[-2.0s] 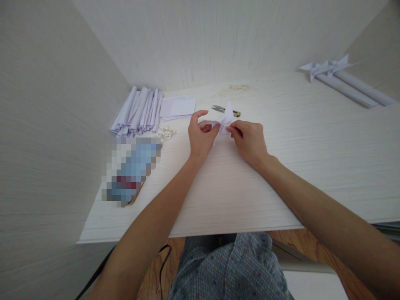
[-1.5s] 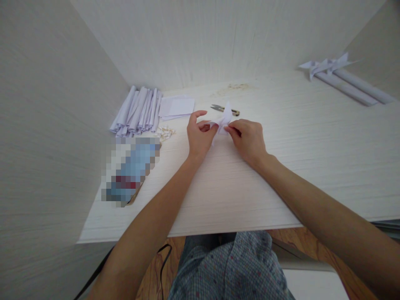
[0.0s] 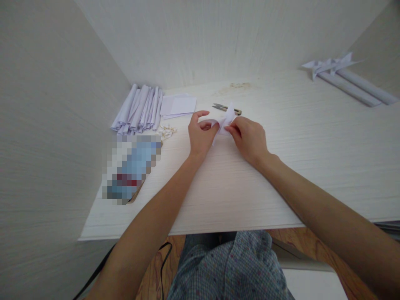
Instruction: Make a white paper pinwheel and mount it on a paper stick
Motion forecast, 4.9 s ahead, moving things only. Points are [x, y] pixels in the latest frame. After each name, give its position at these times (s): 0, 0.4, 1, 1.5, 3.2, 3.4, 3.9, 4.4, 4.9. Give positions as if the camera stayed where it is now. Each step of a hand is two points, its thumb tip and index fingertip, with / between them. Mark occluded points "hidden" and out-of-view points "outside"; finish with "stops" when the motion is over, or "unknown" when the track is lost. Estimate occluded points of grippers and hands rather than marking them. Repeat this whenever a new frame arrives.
left hand: [219, 124]/[210, 115] [218, 125]/[209, 113] [216, 123]/[210, 114] [216, 124]/[211, 114] [219, 120]/[221, 131] [220, 120]/[222, 129] [220, 120]/[225, 127] [222, 121]/[227, 125] [223, 121]/[228, 124]

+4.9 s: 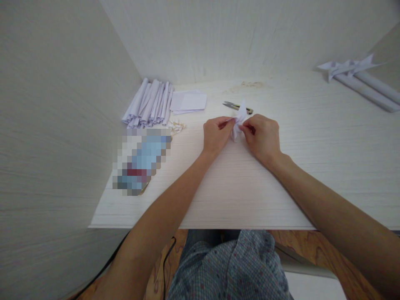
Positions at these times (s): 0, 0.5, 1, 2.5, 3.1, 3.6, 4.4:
left hand: [234, 119]/[239, 123] [234, 118]/[239, 121] [232, 119]/[238, 119] [235, 121]/[241, 119] [237, 121]/[245, 115] [236, 117]/[244, 120] [236, 117]/[243, 119]

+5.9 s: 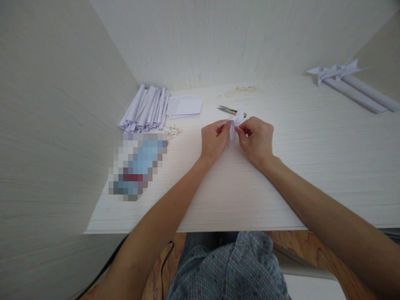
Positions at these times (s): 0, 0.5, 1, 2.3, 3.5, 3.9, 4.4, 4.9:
white paper pinwheel: [234, 123] [235, 123] [235, 123] [241, 123] [244, 123] [244, 123] [242, 121] [235, 119]
left hand: [232, 119]/[237, 128] [230, 121]/[237, 125] [230, 121]/[237, 125] [236, 127]/[249, 119] [235, 130]/[249, 118] [235, 129]/[249, 116] [234, 128]/[244, 116] [228, 119]/[234, 127]
right hand: [236, 127]/[240, 136] [236, 128]/[241, 137] [236, 129]/[240, 137] [248, 123]/[244, 130] [248, 122]/[245, 129] [248, 122]/[245, 130] [244, 124]/[241, 131] [235, 125]/[236, 133]

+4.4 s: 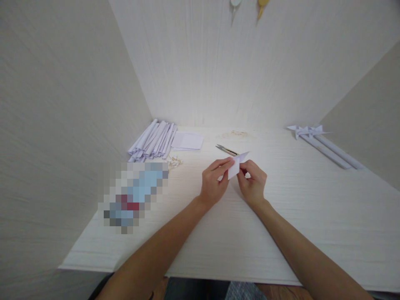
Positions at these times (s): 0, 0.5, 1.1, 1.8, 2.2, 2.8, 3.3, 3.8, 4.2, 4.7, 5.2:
left hand: [228, 169]/[237, 161] [224, 160]/[229, 167] [223, 159]/[221, 173] [224, 159]/[222, 171] [225, 160]/[226, 169] [229, 168]/[233, 162] [231, 171]/[240, 166] [230, 170]/[240, 165] [229, 170]/[239, 165] stops
right hand: [237, 166]/[234, 172] [230, 165]/[231, 172] [229, 166]/[230, 175] [227, 167]/[228, 174] [229, 166]/[229, 173] [236, 164]/[232, 169] [243, 166]/[238, 171] [243, 166]/[238, 171] [241, 166]/[236, 171] stops

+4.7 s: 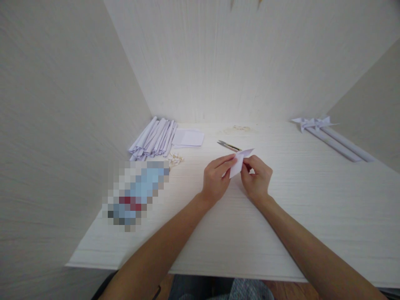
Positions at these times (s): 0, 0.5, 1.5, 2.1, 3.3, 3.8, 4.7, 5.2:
white paper pinwheel: [239, 161] [237, 161] [234, 160] [232, 157] stops
left hand: [230, 166]/[240, 160] [230, 164]/[239, 160] [229, 163]/[237, 159] [226, 162]/[232, 157] [225, 159]/[226, 155] stops
right hand: [242, 162]/[238, 168] [241, 162]/[237, 167] [235, 165]/[231, 169] [231, 162]/[229, 163] [230, 164]/[231, 161] [231, 163]/[237, 163] [231, 163]/[226, 161] [233, 163]/[229, 163]

